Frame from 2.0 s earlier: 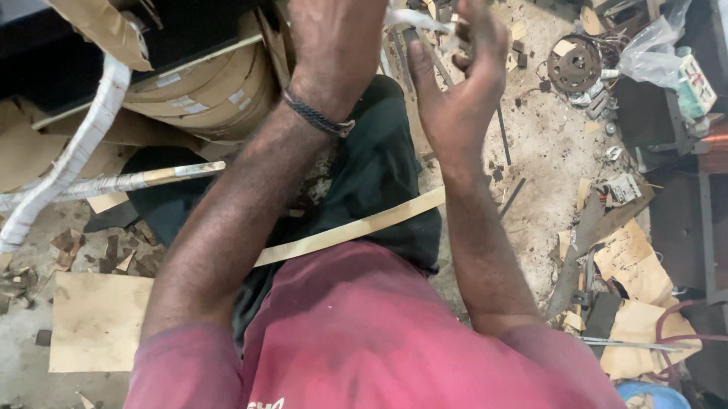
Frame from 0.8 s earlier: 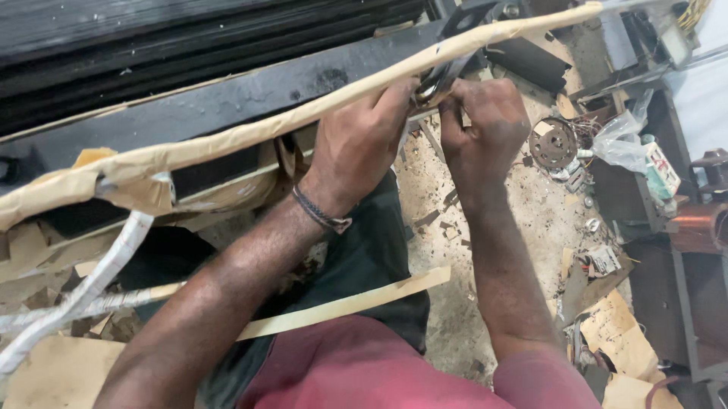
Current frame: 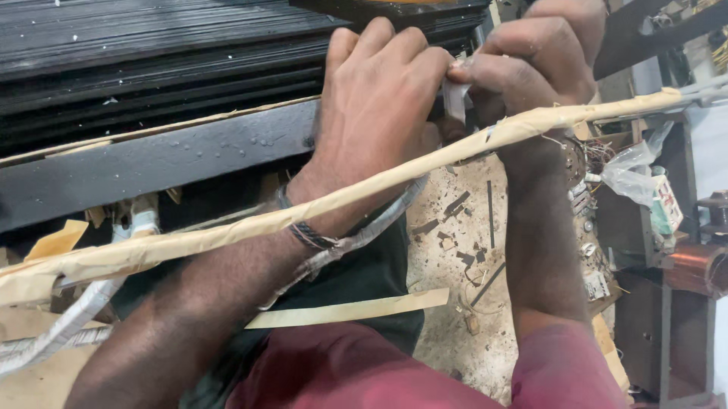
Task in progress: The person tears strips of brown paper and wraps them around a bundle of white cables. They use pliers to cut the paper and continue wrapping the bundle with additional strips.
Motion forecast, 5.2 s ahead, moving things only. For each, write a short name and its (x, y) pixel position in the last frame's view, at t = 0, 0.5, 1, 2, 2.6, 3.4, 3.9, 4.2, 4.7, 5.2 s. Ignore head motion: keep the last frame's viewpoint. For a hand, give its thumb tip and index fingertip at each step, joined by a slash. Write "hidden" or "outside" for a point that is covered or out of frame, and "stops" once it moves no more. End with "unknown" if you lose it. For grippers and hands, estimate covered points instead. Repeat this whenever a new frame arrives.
white cloth tape strip: (454, 100) (445, 143) (442, 194) (484, 148) (457, 118) (417, 157) (410, 187) (413, 250) (409, 252) (418, 241)
left hand: (430, 114)/(439, 78) (428, 180)/(408, 174) (403, 293)/(411, 277) (419, 238)/(430, 206) (461, 136)/(461, 86) (409, 203)/(405, 147) (393, 226)/(384, 214) (396, 267)/(392, 236) (390, 292)/(372, 250) (382, 307)/(379, 302)
right hand: (440, 75)/(461, 66) (460, 85)/(498, 42) (455, 217)/(469, 211) (506, 139)/(517, 136) (428, 127)/(439, 90) (442, 229)/(431, 209) (433, 209)/(431, 196) (435, 227)/(424, 217) (439, 221)/(424, 209) (427, 238)/(411, 238)

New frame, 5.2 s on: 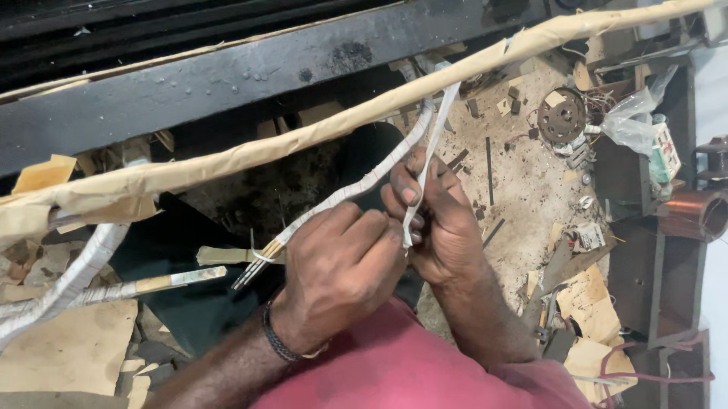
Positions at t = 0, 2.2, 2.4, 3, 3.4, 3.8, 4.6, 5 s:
white cloth tape strip: (427, 170) (453, 88) (452, 89) (451, 95) (460, 112) (461, 115) (466, 127) (466, 127)
yellow-handled pliers: hidden hidden hidden hidden (707, 158) (559, 87) (531, 65) (536, 63)
left hand: (393, 238)/(390, 232) (437, 147)/(425, 140) (436, 148)/(425, 138) (435, 149)/(423, 138) (443, 154)/(427, 155) (443, 173)/(428, 163) (439, 171)/(428, 168) (436, 172)/(428, 169)

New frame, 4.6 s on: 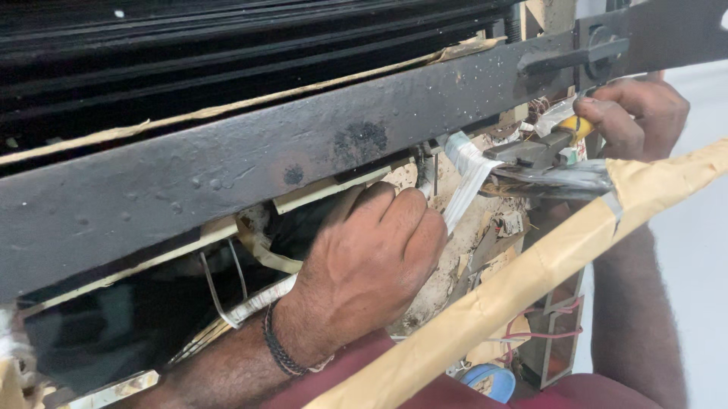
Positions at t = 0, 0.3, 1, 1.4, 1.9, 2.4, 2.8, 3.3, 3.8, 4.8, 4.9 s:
white cloth tape strip: (464, 195) (464, 195) (449, 196) (444, 194) (435, 193) (453, 174) (450, 182) (453, 206) (454, 212) (448, 171) (445, 173)
yellow-handled pliers: (548, 145) (550, 146) (533, 170) (468, 229) (557, 180) (560, 182) (553, 175) (546, 147) (543, 149) outside outside
left hand: (429, 240)/(419, 237) (426, 242)/(418, 239) (427, 237)/(415, 236) (415, 240)/(402, 240) (412, 240)/(395, 236) (413, 249)/(402, 244) (423, 246)/(404, 241) (415, 264)/(406, 254) (412, 264)/(406, 259) (420, 214)/(406, 210) (410, 222)/(405, 213)
right hand: (546, 155)/(585, 106) (537, 145)/(582, 112) (534, 165)/(563, 119) (463, 258)/(445, 207) (562, 162)/(593, 117) (565, 170)/(597, 100) (549, 175)/(570, 106) (544, 156)/(571, 119) (533, 158)/(554, 120) (532, 3)/outside (429, 9)/outside

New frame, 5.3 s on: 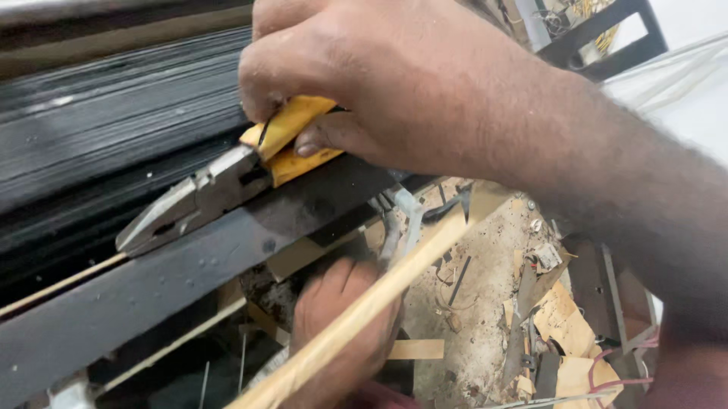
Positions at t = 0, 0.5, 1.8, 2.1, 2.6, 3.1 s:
white cloth tape strip: (412, 229) (415, 247) (411, 211) (414, 229) (408, 252) (411, 277)
left hand: (396, 292)/(391, 283) (395, 307)/(386, 305) (390, 303)/(382, 290) (391, 304)/(384, 297) (390, 310)/(379, 311) (413, 314)/(389, 334)
right hand: (314, 134)/(287, 112) (436, 331)/(466, 299) outside/(402, 352) outside/(399, 349) (436, 374)/(420, 359) (427, 270)/(403, 258)

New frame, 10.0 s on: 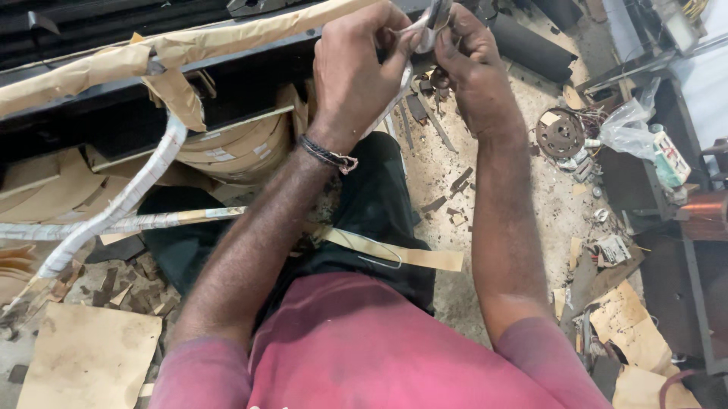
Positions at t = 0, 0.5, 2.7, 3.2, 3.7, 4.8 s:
white cloth tape strip: (414, 28) (405, 23) hidden hidden (437, 39) (407, 57)
left hand: (415, 33)/(398, 32) (425, 27)/(407, 16) (447, 44)/(440, 50) (433, 43)/(433, 33) (417, 53)/(424, 44) (391, 59)/(396, 66)

